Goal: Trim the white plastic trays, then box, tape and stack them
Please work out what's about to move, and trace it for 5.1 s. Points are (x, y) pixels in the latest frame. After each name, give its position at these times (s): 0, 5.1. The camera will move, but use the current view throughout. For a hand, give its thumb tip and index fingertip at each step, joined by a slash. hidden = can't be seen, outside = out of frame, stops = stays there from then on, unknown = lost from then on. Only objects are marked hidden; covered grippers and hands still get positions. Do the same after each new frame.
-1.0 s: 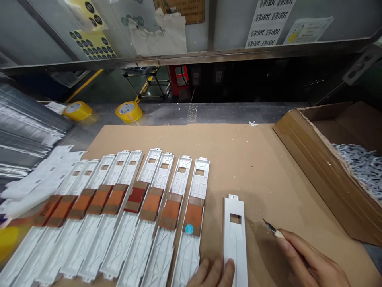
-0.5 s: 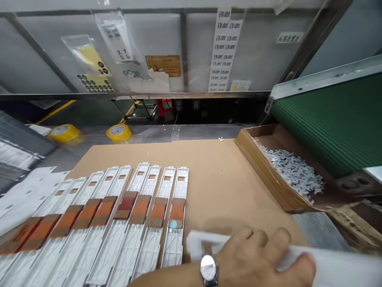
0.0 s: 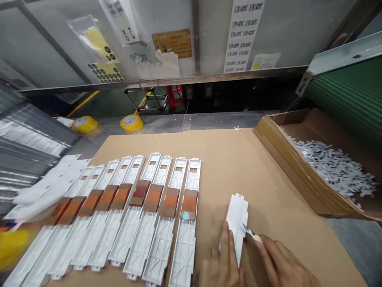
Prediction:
long white plastic tray: (232, 247) outside
left hand: (238, 261)/(229, 232) outside
right hand: (261, 247)/(257, 241) (27, 234)/(26, 217)

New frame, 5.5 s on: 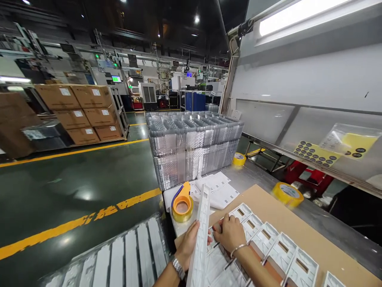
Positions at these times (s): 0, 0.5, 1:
reddish-brown taped block: (225, 224) (228, 221) (231, 218)
right hand: (218, 227)/(224, 220) (218, 226)/(223, 222) (227, 224)/(228, 208)

